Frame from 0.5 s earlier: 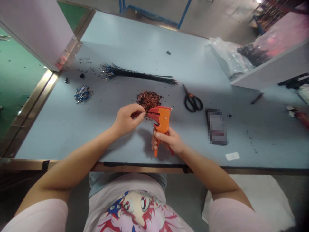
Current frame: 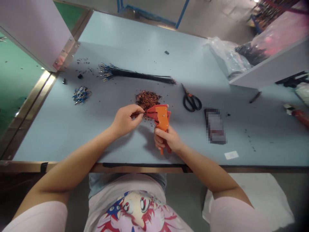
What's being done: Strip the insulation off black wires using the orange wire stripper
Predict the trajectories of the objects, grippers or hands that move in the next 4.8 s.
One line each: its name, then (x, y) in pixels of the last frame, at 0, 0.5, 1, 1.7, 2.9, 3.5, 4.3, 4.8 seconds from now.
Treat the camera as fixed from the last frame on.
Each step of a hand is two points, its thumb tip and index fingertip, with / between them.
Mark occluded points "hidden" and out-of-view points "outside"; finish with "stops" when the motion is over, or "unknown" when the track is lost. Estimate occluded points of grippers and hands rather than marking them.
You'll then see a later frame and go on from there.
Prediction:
right hand: (155, 130)/(161, 137) (156, 133)/(152, 132) (155, 136)/(151, 134) (154, 134)/(153, 137) (156, 131)/(153, 129) (155, 138)/(151, 134) (153, 135)/(153, 136) (154, 133)/(159, 140)

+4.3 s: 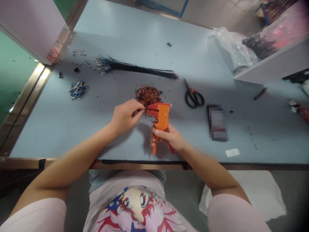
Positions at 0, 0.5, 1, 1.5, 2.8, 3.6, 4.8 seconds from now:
orange wire stripper: (163, 121) (165, 120) (165, 117) (169, 115) (184, 109) (172, 111) (162, 117)
short black wire: (146, 109) (147, 109) (142, 104) (147, 113) (124, 93) (131, 99) (144, 106)
left hand: (142, 110)/(144, 112) (143, 110)/(144, 111) (139, 106)/(140, 107) (143, 112)/(144, 114) (123, 95)/(122, 97) (126, 101)/(128, 102) (140, 106)/(142, 107)
right hand: (153, 132)/(154, 133) (155, 131)/(159, 137) (159, 127)/(155, 125) (159, 126)/(159, 121) (168, 118)/(173, 114) (164, 122)/(161, 115) (157, 127)/(152, 122)

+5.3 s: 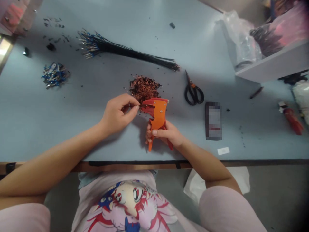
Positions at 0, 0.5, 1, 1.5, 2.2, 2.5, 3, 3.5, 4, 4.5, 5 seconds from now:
orange wire stripper: (159, 119) (159, 119) (159, 120) (160, 119) (167, 123) (155, 131) (146, 144) stops
short black wire: (141, 105) (141, 106) (142, 107) (142, 107) (136, 105) (122, 87) (147, 117) (154, 130) (155, 133) (155, 135) (151, 126)
left hand: (137, 106)/(137, 108) (135, 108)/(137, 109) (135, 109)/(138, 110) (136, 109)/(138, 109) (130, 107)/(132, 107) (116, 89)/(119, 93) (142, 118)/(139, 120) (150, 129)/(144, 131) (148, 136)/(143, 139) (142, 138)/(141, 143) (139, 126)/(137, 130)
right hand: (152, 133)/(149, 129) (150, 133)/(149, 130) (149, 131)/(150, 131) (149, 126)/(158, 134) (170, 130)/(155, 124) (153, 137)/(154, 126) (159, 130)/(158, 126) (157, 129)/(155, 131) (156, 136)/(155, 139) (157, 136)/(157, 139) (160, 129)/(158, 131)

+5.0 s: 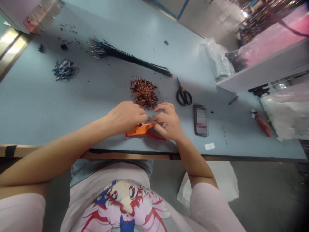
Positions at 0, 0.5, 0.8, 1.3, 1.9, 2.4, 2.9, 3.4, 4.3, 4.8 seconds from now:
short black wire: (149, 119) (153, 123) (153, 126) (140, 91) (142, 99) (147, 102) (150, 106) (150, 109) (142, 100) (149, 102)
left hand: (138, 118)/(137, 121) (149, 124)/(143, 126) (142, 126)/(140, 131) (135, 94)/(138, 95) (138, 102)/(141, 101) (152, 110)/(146, 109) (153, 115)/(149, 115) (149, 118)/(145, 118) (157, 109)/(152, 109) (158, 121)/(152, 118)
right hand: (156, 121)/(155, 122) (158, 124)/(155, 125) (166, 123)/(168, 125) (171, 105)/(166, 100) (165, 106)/(166, 107) (154, 121)/(151, 107) (153, 122)/(148, 110) (152, 122)/(148, 109) (153, 124)/(157, 104) (153, 128)/(156, 111)

